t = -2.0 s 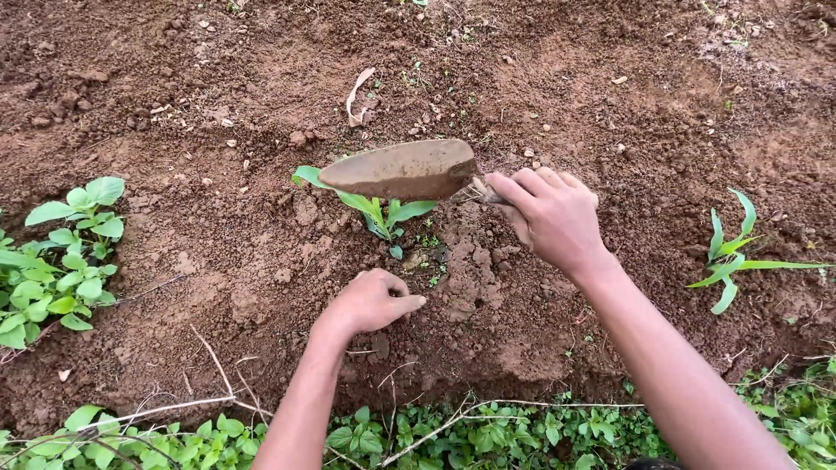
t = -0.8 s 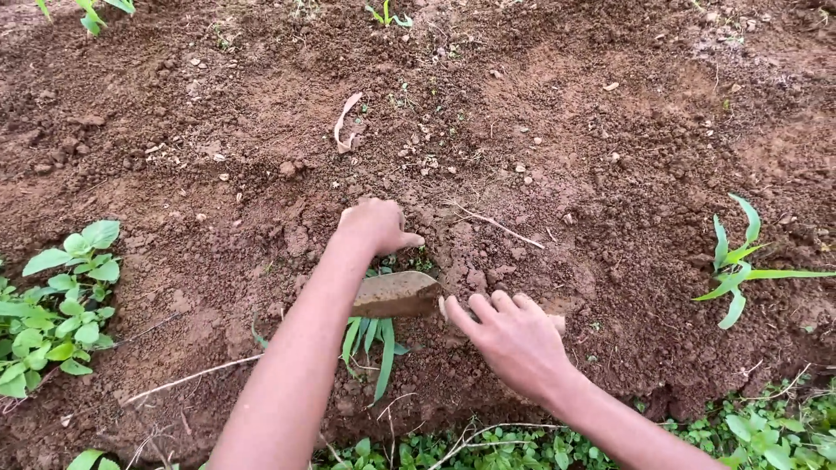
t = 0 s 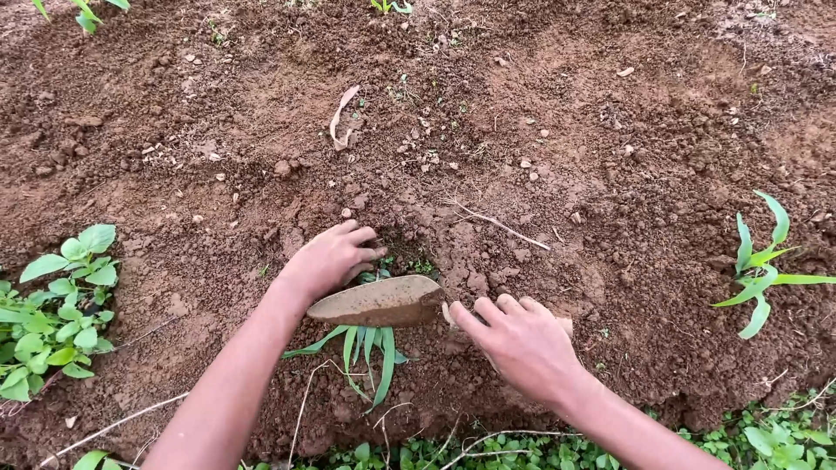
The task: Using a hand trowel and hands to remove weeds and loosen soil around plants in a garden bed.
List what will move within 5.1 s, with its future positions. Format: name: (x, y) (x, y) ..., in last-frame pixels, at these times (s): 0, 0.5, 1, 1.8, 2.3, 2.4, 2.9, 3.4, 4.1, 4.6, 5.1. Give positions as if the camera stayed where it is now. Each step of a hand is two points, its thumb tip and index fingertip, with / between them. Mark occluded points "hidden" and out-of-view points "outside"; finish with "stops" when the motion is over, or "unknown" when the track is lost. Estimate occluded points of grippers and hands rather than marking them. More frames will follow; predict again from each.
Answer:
metal hand trowel: (400, 303) (419, 245) (566, 172) (559, 184) (556, 182) (556, 185) (464, 87) (378, 55) (412, 95) stops
curled pale dry leaf: (338, 116) (338, 116) (338, 116) (338, 116) (338, 116) (338, 116) (338, 116) (338, 116) (348, 95) (249, 296) hidden
thin dry twig: (503, 227) (503, 227) (503, 227) (560, 412) hidden hidden hidden hidden hidden hidden hidden
left hand: (370, 269)/(383, 255) (280, 275)/(283, 270) outside/(467, 452) (532, 411)/(520, 423) (363, 315)/(365, 317) (320, 293)/(309, 276) (327, 230)/(308, 205) (332, 218)/(304, 199) (348, 134)/(351, 116) (229, 313)/(226, 330) (203, 297)/(203, 279)
right hand: (498, 325)/(458, 304) (498, 296)/(489, 273) (590, 245)/(600, 224) (585, 243)/(594, 228) (584, 246)/(599, 237) (583, 245)/(597, 240) (493, 152)/(504, 140) (405, 116)/(414, 101) (426, 139)/(437, 138) stops

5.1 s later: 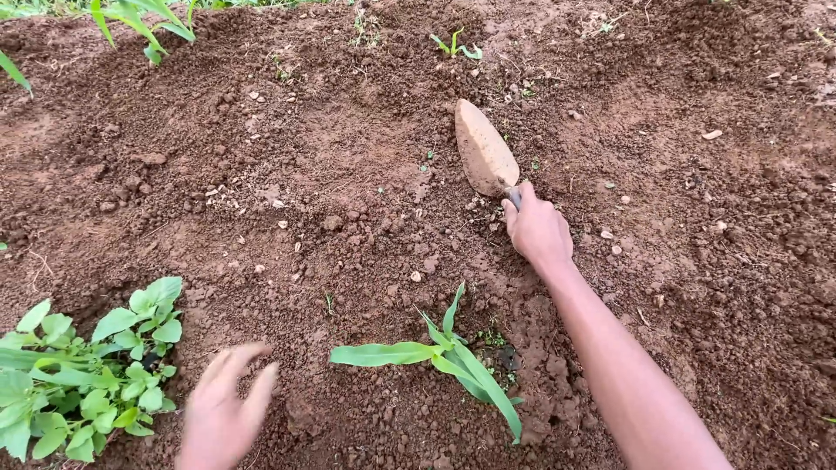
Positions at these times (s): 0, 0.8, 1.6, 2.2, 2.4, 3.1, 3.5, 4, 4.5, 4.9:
metal hand trowel: (491, 159) (466, 90) (400, 176) (474, 115) (478, 129) (360, 200) (387, 152) (398, 212) (543, 219) (545, 215)
left hand: (274, 371)/(274, 351) (393, 268)/(372, 231) (372, 259)/(333, 231) (375, 254)/(346, 236) (364, 257)/(340, 236) (334, 264)/(306, 247) (335, 262)/(311, 242) (320, 270)/(294, 246) (375, 247)/(356, 226) (509, 277)/(509, 257)
right hand: (505, 206)/(516, 203) (479, 138)/(493, 132) (439, 243)/(453, 238) (485, 164)/(499, 158) (480, 184)/(495, 171) (405, 261)/(417, 250) (408, 202)/(410, 182) (444, 265)/(446, 251) (555, 281)/(570, 280) (566, 276)/(574, 278)

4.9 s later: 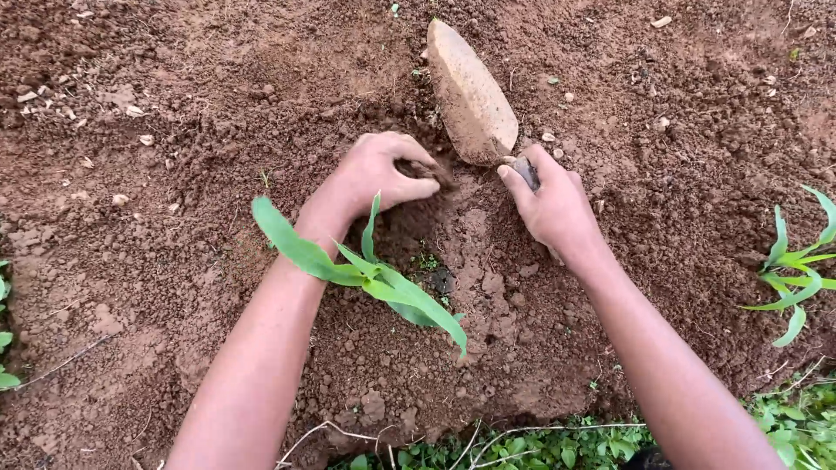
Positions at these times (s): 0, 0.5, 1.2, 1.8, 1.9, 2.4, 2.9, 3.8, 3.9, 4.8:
metal hand trowel: (478, 107) (481, 108) (465, 131) (473, 128) (474, 128) (497, 120) (507, 98) (581, 11) (574, 16) (388, 19)
left hand: (438, 188)/(438, 165) (331, 234)/(336, 216) (432, 367)/(413, 330) (460, 359)/(418, 301) (486, 345)/(449, 278) (470, 292)/(436, 243) (502, 307)/(451, 251) (504, 298)/(452, 241) stops
right hand: (502, 181)/(512, 183) (500, 185)/(510, 189) (493, 201)/(501, 195) (499, 195)/(509, 197) (502, 194)/(512, 195) (513, 196)/(518, 192) (535, 168)/(525, 161) (566, 71)/(576, 67) (560, 84)/(577, 62) (422, 96)/(442, 85)

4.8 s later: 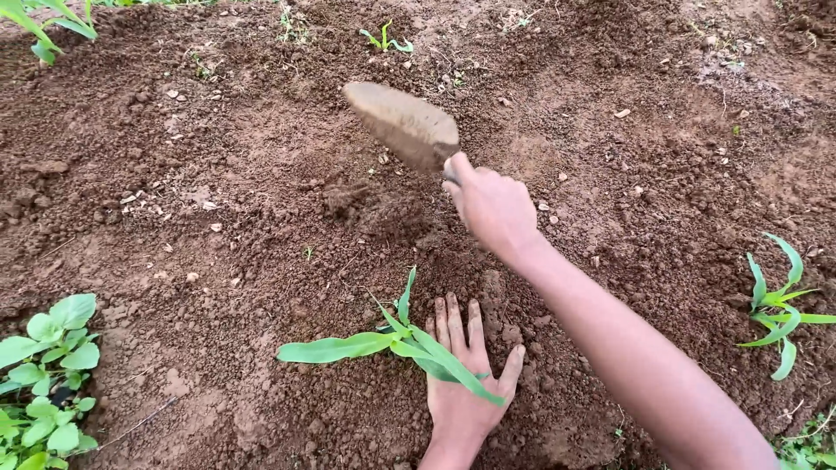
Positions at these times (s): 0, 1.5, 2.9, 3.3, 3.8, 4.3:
metal hand trowel: (414, 132) (504, 187) (493, 196) (490, 200) (509, 251) (493, 276)
left hand: (519, 347)/(471, 302) (446, 235)/(410, 222) (370, 291)/(338, 262) (363, 321)/(361, 284) (379, 350)/(361, 311) (397, 357)/(373, 316)
right hand: (441, 183)/(456, 174) (526, 245)/(530, 232) (520, 255)/(529, 243) (516, 262)/(523, 247) (539, 332)/(546, 313) (516, 364)/(521, 343)

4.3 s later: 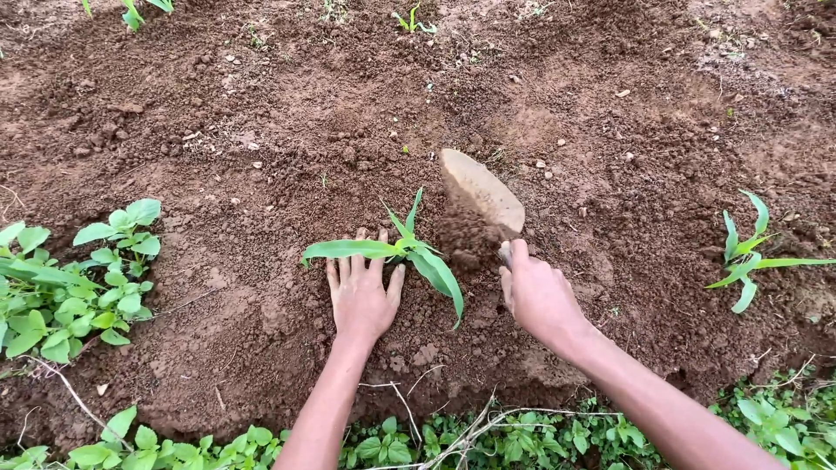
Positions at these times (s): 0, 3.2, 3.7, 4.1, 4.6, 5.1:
metal hand trowel: (489, 202) hidden outside outside outside (8, 263)

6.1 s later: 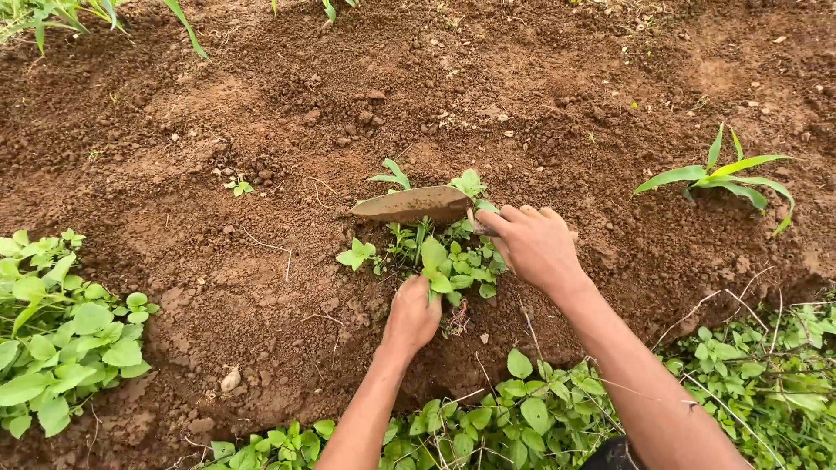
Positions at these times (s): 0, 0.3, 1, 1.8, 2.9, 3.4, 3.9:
metal hand trowel: (428, 206) (432, 206) (443, 204) (440, 200) (454, 196) (463, 190) (461, 189)
bunch of broad-leaved green weeds: (438, 264) (448, 277) (461, 261) (367, 284) (396, 298) (482, 268) (489, 241)
left hand: (430, 299)/(435, 283) (451, 298)/(445, 320) (456, 282)/(446, 264) (373, 310)/(359, 285) (391, 315)/(375, 316) (480, 290)/(463, 264) (466, 260)/(465, 230)
right hand: (491, 236)/(479, 220) (496, 237)/(484, 221) (507, 239)/(496, 219) (505, 238)/(498, 222) (516, 241)/(509, 219) (530, 242)/(521, 219) (529, 239)/(522, 217)

